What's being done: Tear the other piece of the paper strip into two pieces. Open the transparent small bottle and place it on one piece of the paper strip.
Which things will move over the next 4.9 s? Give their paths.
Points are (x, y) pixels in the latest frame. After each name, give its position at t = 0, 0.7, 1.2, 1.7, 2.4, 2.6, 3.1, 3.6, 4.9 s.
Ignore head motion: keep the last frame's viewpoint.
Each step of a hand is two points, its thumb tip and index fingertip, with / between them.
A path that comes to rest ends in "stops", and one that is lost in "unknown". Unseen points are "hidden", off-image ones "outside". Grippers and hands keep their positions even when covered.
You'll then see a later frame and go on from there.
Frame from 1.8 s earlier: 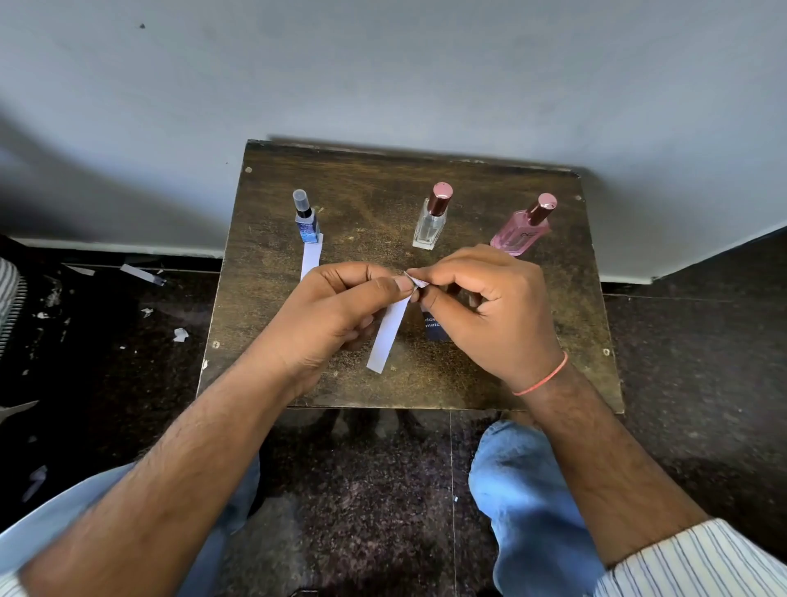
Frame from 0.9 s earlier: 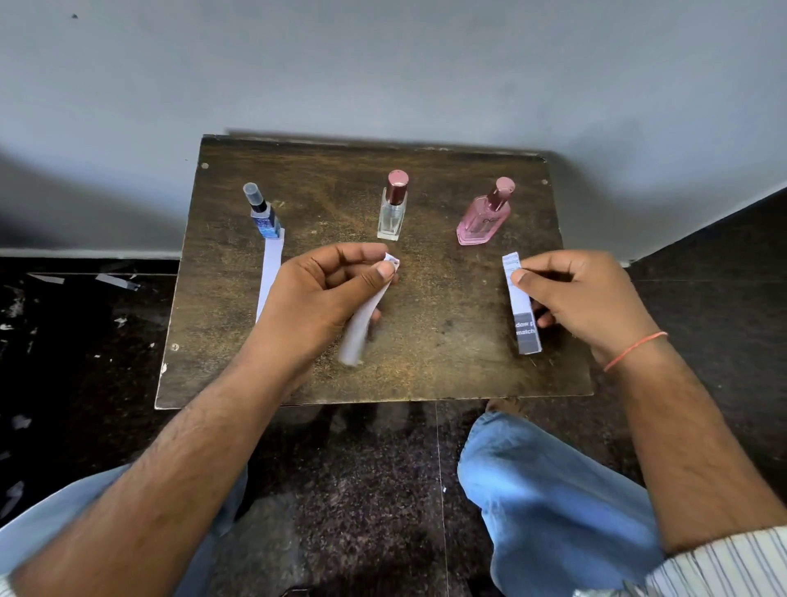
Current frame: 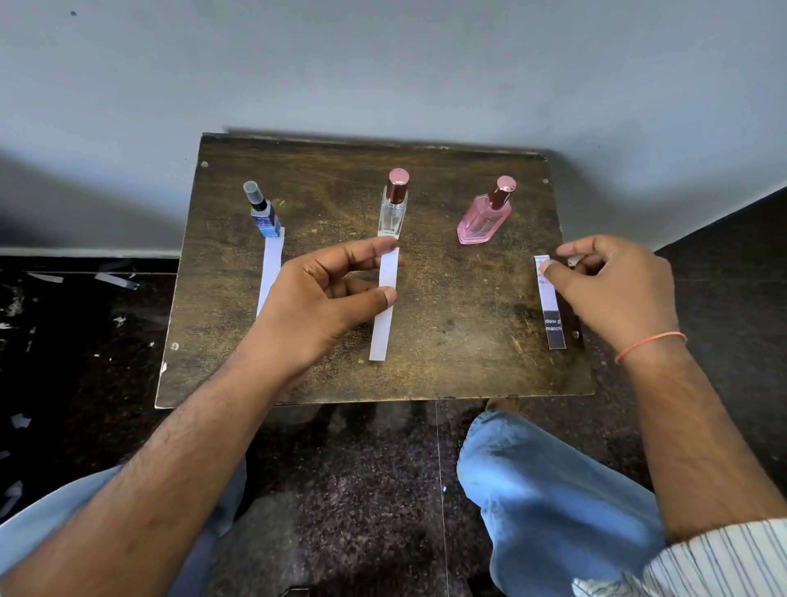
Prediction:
white paper strip: (385, 304) (356, 294) (342, 290) (352, 273) (355, 278) (361, 305) (361, 315) (363, 296) (366, 293)
clear glass perfume bottle: (392, 215) (392, 215) (385, 224) (385, 308) (427, 291) (447, 267) (437, 272) (440, 256) (430, 270)
metallic pink cap of the clear bottle: (397, 185) (397, 185) (393, 191) (375, 268) (357, 254) (365, 286) (356, 297) (315, 269) hidden
left hand: (386, 302)/(389, 249) (356, 280)/(339, 230) (339, 272)/(352, 255) (348, 256)/(367, 238) (347, 246)/(373, 243) (364, 274)/(388, 274) (355, 287)/(380, 290) (322, 249)/(337, 280) (366, 268)/(389, 292)
right hand: (544, 258)/(556, 256) (405, 232)/(427, 185) (384, 225)/(394, 209) (381, 308)/(380, 280) (425, 284)/(414, 276) (412, 258)/(418, 261) (387, 261)/(391, 275) (388, 263)/(395, 264) (428, 204)/(423, 284)

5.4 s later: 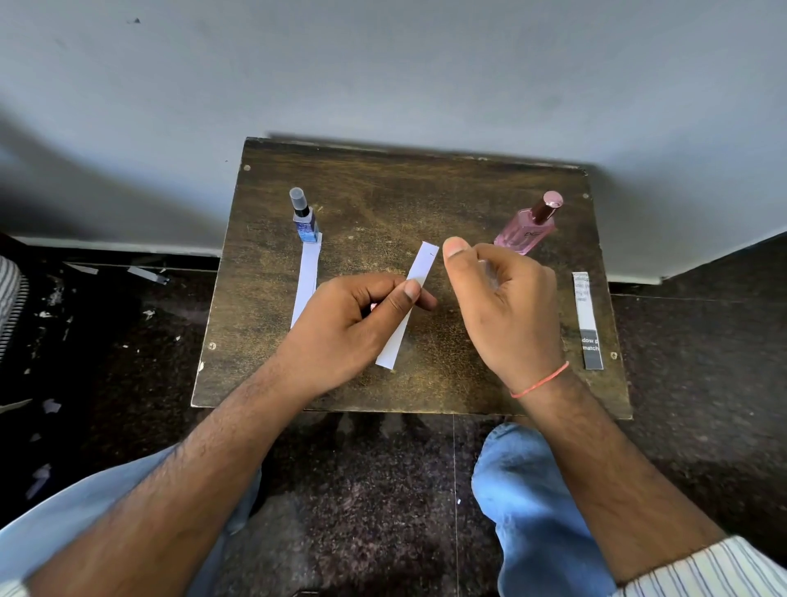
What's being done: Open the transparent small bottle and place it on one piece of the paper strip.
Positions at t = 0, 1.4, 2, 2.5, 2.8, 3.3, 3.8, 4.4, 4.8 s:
white paper strip: (407, 308) (402, 306) (415, 285) (420, 283) (415, 285) (408, 285) (417, 304) stops
clear glass perfume bottle: (489, 276) (487, 267) (481, 273) (476, 266) (465, 264) (463, 265) (451, 276) (457, 299) (462, 298)
metallic pink cap of the clear bottle: hidden hidden hidden (362, 290) (357, 283) (348, 271) (369, 255) (413, 268) (422, 266)
left hand: (415, 279)/(435, 296) (407, 281)/(428, 300) (407, 258)/(434, 254) (397, 277)/(414, 266) (352, 291)/(392, 259) (354, 279)/(379, 246) (391, 264)/(397, 243) (420, 276)/(427, 254) (428, 293)/(420, 234)
right hand: (456, 238)/(486, 304) (441, 235)/(473, 297) (428, 278)/(457, 271) (425, 275)/(453, 265) (421, 274)/(446, 263) (419, 271)/(447, 262) (426, 279)/(431, 267) (422, 296)/(426, 279) (427, 297)/(432, 255)

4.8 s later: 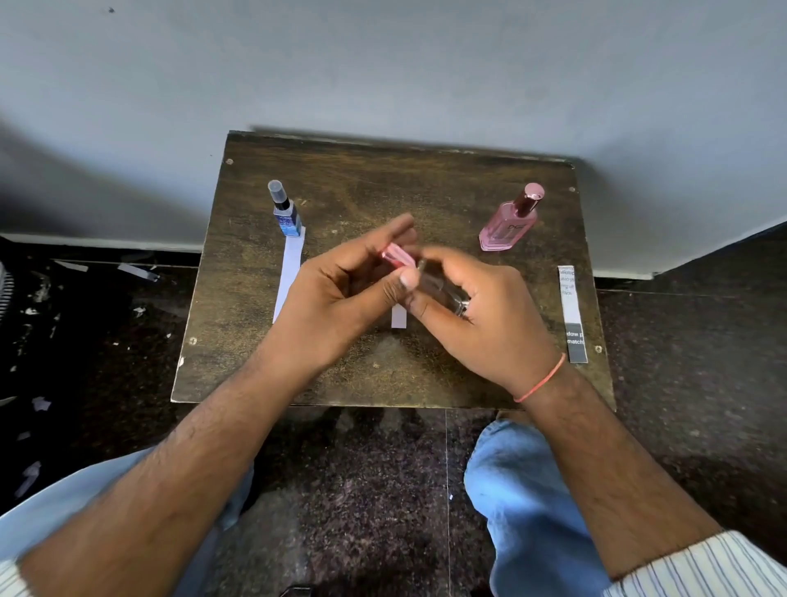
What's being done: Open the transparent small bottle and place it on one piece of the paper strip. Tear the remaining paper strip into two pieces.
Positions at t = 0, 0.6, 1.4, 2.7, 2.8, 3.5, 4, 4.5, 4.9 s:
printed paper strip: (572, 313) (572, 313) (572, 313) (572, 313) (572, 314) (537, 331) (417, 324) (402, 320) (412, 317)
clear glass perfume bottle: (440, 291) (426, 261) (402, 226) stops
metallic pink cap of the clear bottle: (398, 257) (391, 234) (418, 198) (410, 198) stops
left hand: (407, 286)/(401, 226) (390, 275)/(357, 199) (361, 277)/(365, 242) (386, 271)/(389, 238) (386, 271)/(389, 237) (404, 294)/(414, 278) (418, 331)/(426, 283) (396, 324)/(423, 286) (403, 330)/(424, 273)
right hand: (407, 290)/(413, 247) (399, 266)/(424, 240) (413, 229)/(418, 203) (537, 287)/(569, 266) (551, 286)/(588, 259) (518, 307)/(537, 284) (411, 303)/(424, 284) (403, 305)/(413, 272) (407, 301)/(415, 263)

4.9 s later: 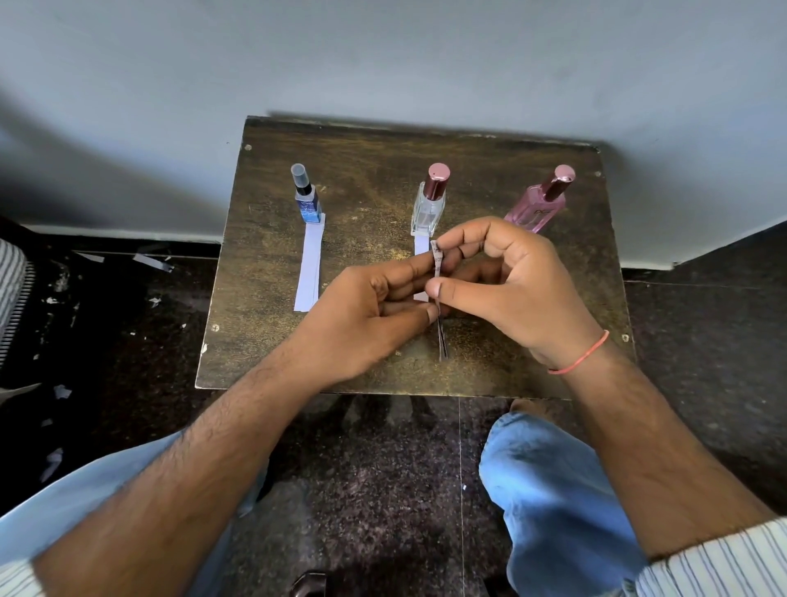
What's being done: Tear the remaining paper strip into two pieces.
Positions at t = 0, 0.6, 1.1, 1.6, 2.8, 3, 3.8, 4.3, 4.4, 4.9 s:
printed paper strip: (439, 303) (440, 296) (446, 292) (445, 292) (429, 307) (421, 318) (404, 279) (435, 275) (439, 269) (493, 272)
white paper strip: hidden hidden hidden hidden (460, 317) (470, 337) (450, 265) (551, 305) (562, 301) (591, 299)
left hand: (428, 317)/(451, 258) (432, 320)/(440, 250) (432, 324)/(437, 252) (430, 322)/(442, 251) (421, 269)/(444, 274) (437, 289)/(443, 258) (418, 274)/(439, 269) (424, 278)/(440, 293) (432, 282)/(454, 292) (486, 279)/(517, 279)
right hand: (433, 287)/(441, 248) (438, 281)/(447, 240) (458, 281)/(451, 239) (459, 279)/(451, 241) (446, 260)/(444, 257) (454, 271)/(439, 256) (458, 265)/(452, 267) (528, 264)/(531, 280) (542, 261)/(543, 274) (568, 260)/(581, 264)

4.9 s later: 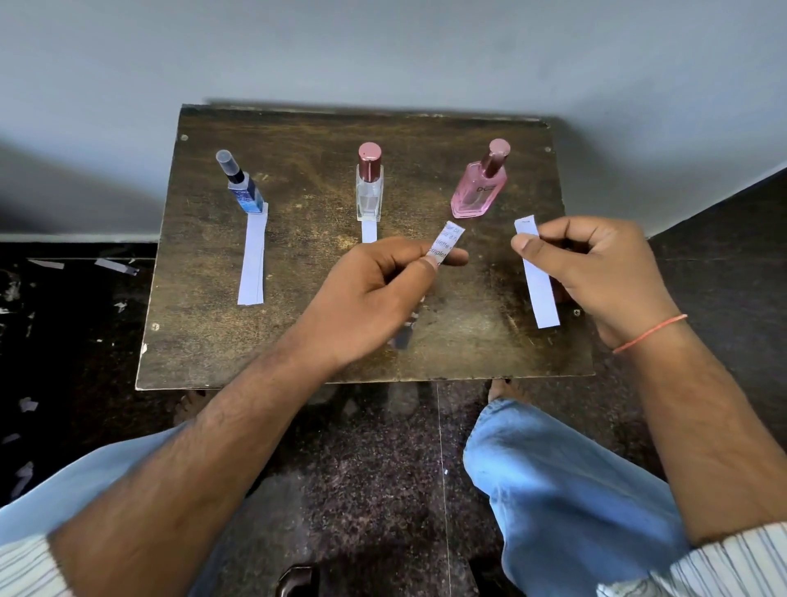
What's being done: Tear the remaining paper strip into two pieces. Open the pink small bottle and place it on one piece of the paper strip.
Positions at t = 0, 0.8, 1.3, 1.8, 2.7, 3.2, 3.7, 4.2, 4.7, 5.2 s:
printed paper strip: (438, 252) (539, 285) (582, 251) (555, 246) stops
white paper strip: (537, 275) (603, 256) (611, 248) (499, 283) (434, 288) (424, 275) (381, 271) (403, 244) (374, 273) (409, 277)
pink glass perfume bottle: (477, 191) (477, 191) (477, 191) (477, 191) (477, 191) (478, 190) (440, 264) (396, 329) (436, 286) (478, 258)
metallic pink cap of the pink bottle: (496, 156) (496, 156) (496, 156) (496, 156) (496, 156) (496, 159) (446, 219) (377, 275) (364, 256) (392, 274)
left hand: (427, 260)/(457, 258) (542, 257)/(524, 192) (590, 251)/(553, 197) (480, 302)/(483, 253) (422, 310)/(436, 256) (414, 312)/(420, 237) (366, 288)/(381, 247) (381, 282)/(393, 251) (361, 251)/(377, 256) (388, 267)/(411, 261)
right hand: (514, 237)/(526, 240) (592, 210)/(603, 219) (608, 206)/(615, 208) (508, 250)/(520, 259) (474, 220)/(477, 215) (471, 203)/(499, 141) (441, 264)/(437, 232) (393, 320)/(383, 290) (425, 270)/(416, 252) (418, 242)/(437, 242)

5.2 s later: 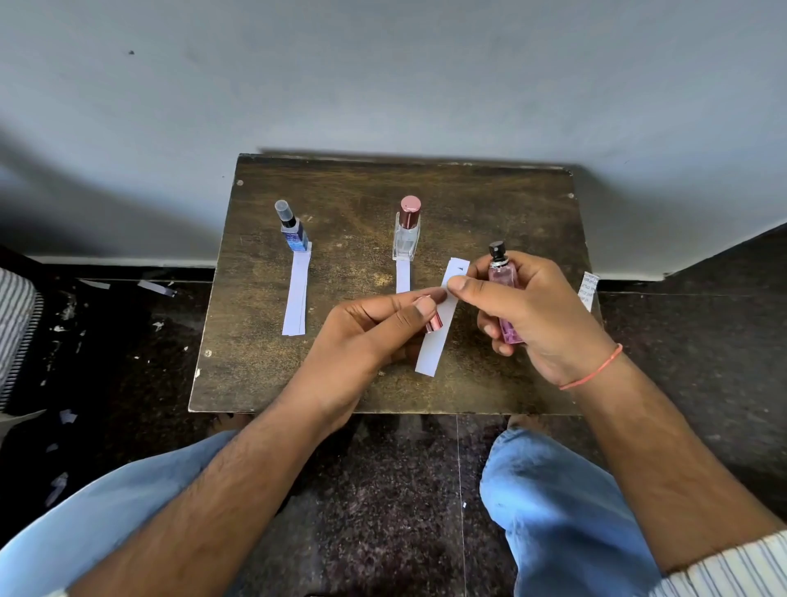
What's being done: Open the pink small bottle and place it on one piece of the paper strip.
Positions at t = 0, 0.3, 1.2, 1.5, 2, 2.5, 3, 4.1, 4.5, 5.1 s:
white paper strip: (443, 318) (446, 326) (418, 320) (415, 313) (419, 319) (418, 316) (420, 317) (442, 301) (481, 285) (489, 288)
pink glass perfume bottle: (507, 302) (510, 306) (485, 302) (485, 303) (492, 289) (483, 297) (480, 306) (501, 296) (535, 279) (531, 277)
metallic pink cap of the pink bottle: (429, 315) (388, 302) hidden hidden hidden hidden hidden hidden (418, 325) (409, 326)
left hand: (425, 310)/(445, 303) (393, 295)/(413, 298) (418, 301)/(438, 334) (416, 294)/(437, 318) (421, 299)/(440, 322) (420, 299)/(439, 321) (421, 298)/(440, 321) (437, 307)/(464, 305) (445, 299)/(459, 315) (437, 302)/(450, 323)
right hand: (452, 285)/(469, 286) (452, 292)/(476, 293) (449, 301)/(443, 284) (471, 244)/(444, 287) (467, 251)/(472, 296) (466, 252)/(469, 297) (472, 252)/(448, 288) (449, 305)/(478, 300) (482, 288)/(512, 280) (491, 293)/(514, 284)

